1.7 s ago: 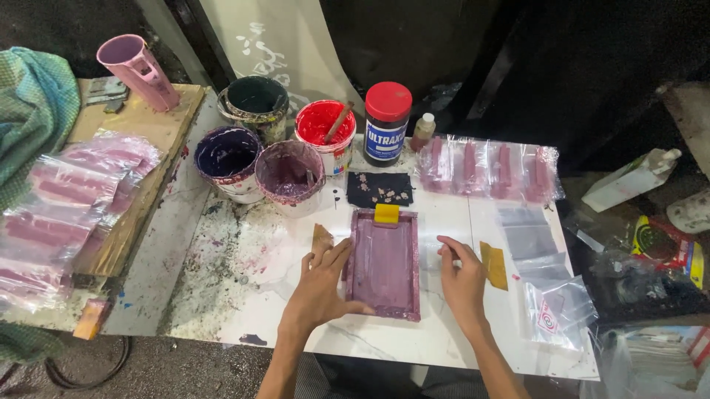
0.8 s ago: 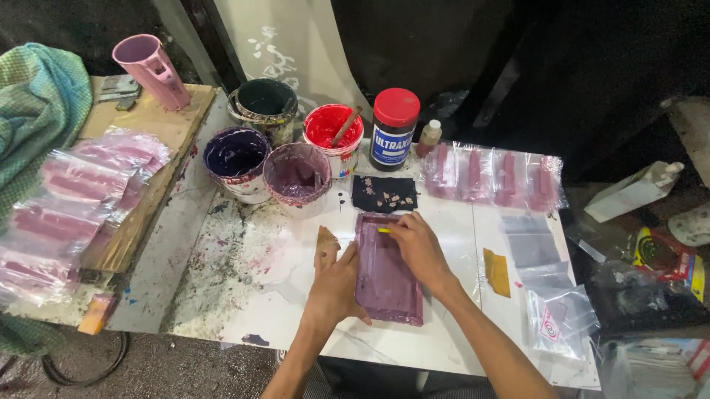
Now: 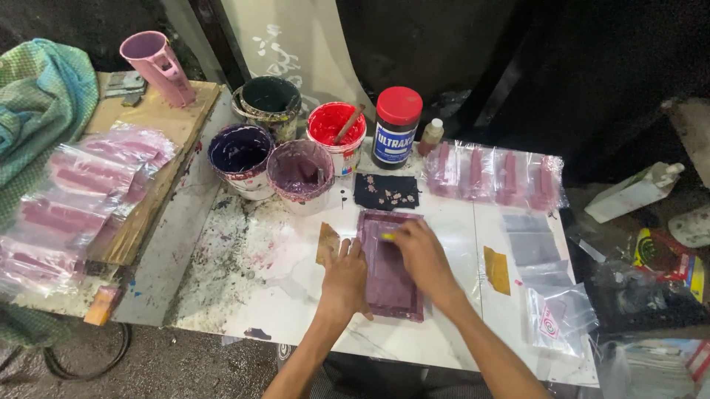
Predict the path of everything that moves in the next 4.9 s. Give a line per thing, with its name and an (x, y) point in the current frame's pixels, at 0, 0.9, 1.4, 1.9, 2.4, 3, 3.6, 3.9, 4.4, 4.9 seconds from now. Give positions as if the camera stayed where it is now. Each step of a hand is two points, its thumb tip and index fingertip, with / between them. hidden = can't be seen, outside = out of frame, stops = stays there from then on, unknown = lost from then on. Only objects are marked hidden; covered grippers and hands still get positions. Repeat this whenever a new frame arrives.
small yellow squeegee: (389, 236) (381, 227) (375, 243) (387, 277) (392, 227) (396, 288) (386, 232) (385, 285) (387, 223) (383, 285)
right hand: (396, 240)/(391, 240) (389, 232)/(382, 229) (382, 249)/(376, 247) (409, 286)/(384, 281) (402, 232)/(395, 232) (404, 300)/(396, 296) (399, 240)/(388, 233) (401, 298)/(386, 280) (396, 226)/(388, 227) (397, 293)/(385, 290)

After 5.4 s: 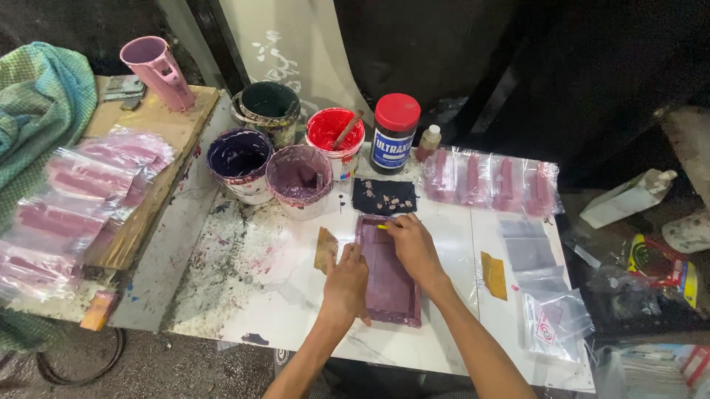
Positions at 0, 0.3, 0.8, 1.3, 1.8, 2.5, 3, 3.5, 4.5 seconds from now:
small yellow squeegee: (384, 226) (382, 260) (391, 246) (385, 283) (390, 262) (385, 234) (383, 302) (391, 229) (391, 253)
right hand: (393, 228)/(385, 229) (394, 267)/(385, 265) (407, 257)/(387, 245) (400, 296)/(385, 282) (397, 265)/(389, 265) (393, 236)/(386, 237) (396, 310)/(382, 302) (395, 232)/(391, 228) (405, 257)/(392, 257)

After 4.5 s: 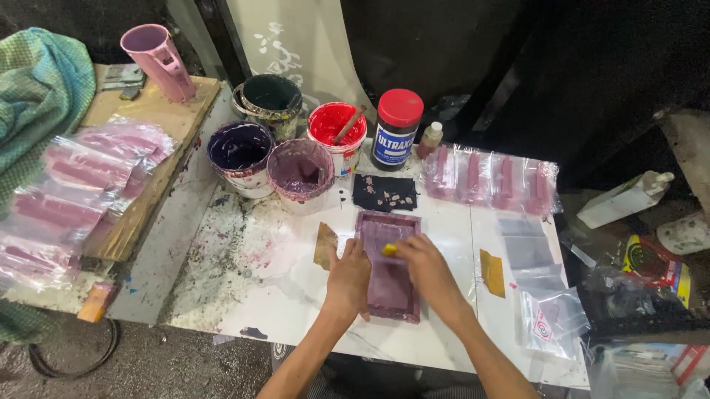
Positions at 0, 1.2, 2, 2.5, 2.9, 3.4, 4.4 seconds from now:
small yellow squeegee: (390, 249) (394, 249) (384, 295) (397, 219) stops
left hand: (360, 316)/(363, 266) (361, 318)/(364, 264) (357, 306)/(365, 263) (365, 321)/(364, 258) (365, 320)/(365, 261) (354, 305)/(365, 266) (318, 269)/(339, 265)
right hand: (405, 253)/(391, 253) (406, 254)/(395, 251) (394, 295)/(384, 302) (401, 224)/(396, 212) (397, 219)/(391, 209) (403, 219)/(397, 206) (411, 284)/(420, 260)

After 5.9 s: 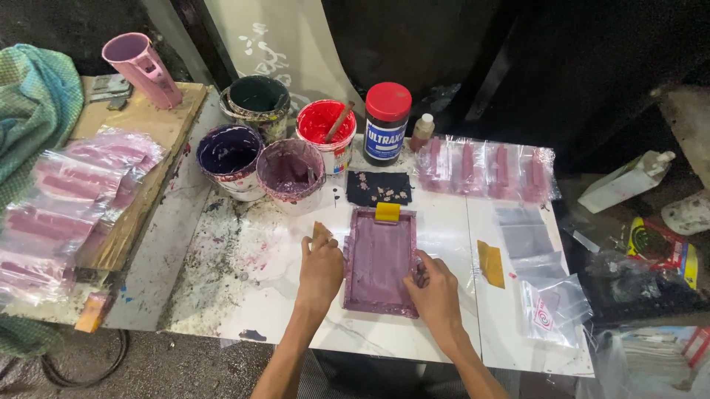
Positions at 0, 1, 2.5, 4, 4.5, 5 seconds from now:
purple-stained screen printing frame: (382, 262) (382, 261) (382, 261) (425, 266) stops
right hand: (406, 277)/(417, 249) (408, 276)/(417, 249) (405, 274)/(419, 248) (452, 281)/(458, 257) stops

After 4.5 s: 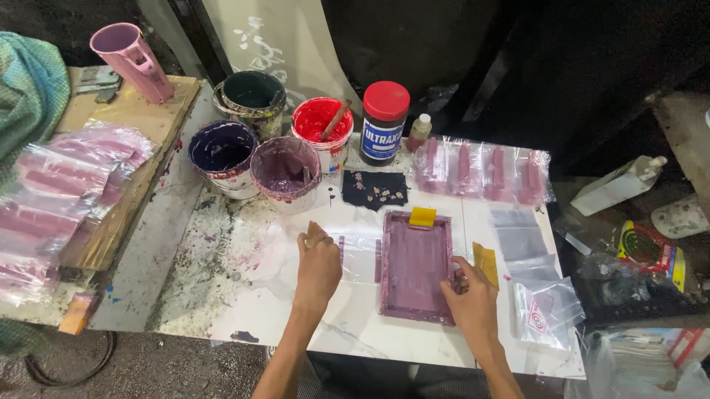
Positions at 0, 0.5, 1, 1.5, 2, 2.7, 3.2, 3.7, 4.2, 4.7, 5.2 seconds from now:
small yellow squeegee: (423, 216) (423, 216) (423, 216) (423, 216) (423, 216) (416, 228) (415, 286) (411, 223) (410, 291) (419, 233) (418, 234)
left hand: (320, 256)/(329, 262) (321, 257)/(331, 266) (321, 255)/(329, 263) (314, 260)/(327, 265) (394, 287)/(390, 254) (393, 322)/(390, 266) stops
right hand: (445, 282)/(452, 257) (444, 284)/(450, 259) (482, 265)/(478, 246) (487, 269)/(488, 248) (440, 222)/(434, 206) (423, 233)/(417, 235) (436, 298)/(416, 283) (416, 224)/(412, 227) (423, 296)/(413, 298) (428, 235)/(420, 238) (435, 245)/(421, 233)

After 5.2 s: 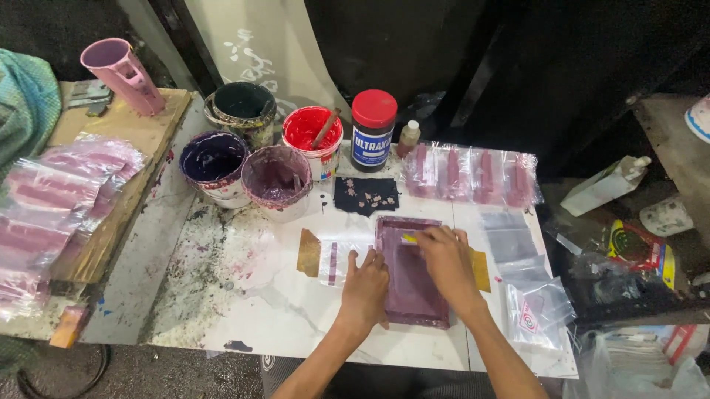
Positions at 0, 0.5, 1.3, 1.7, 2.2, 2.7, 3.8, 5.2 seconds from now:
small yellow squeegee: (410, 238) (411, 246) (413, 261) (407, 250) (408, 238) (409, 296) (419, 257) (408, 270)
right hand: (427, 248)/(413, 237) (429, 255)/(412, 249) (436, 270)/(413, 265) (424, 263)/(407, 251) (426, 246)/(408, 243) (432, 308)/(421, 311) (442, 264)/(430, 277) (424, 280)/(410, 269)

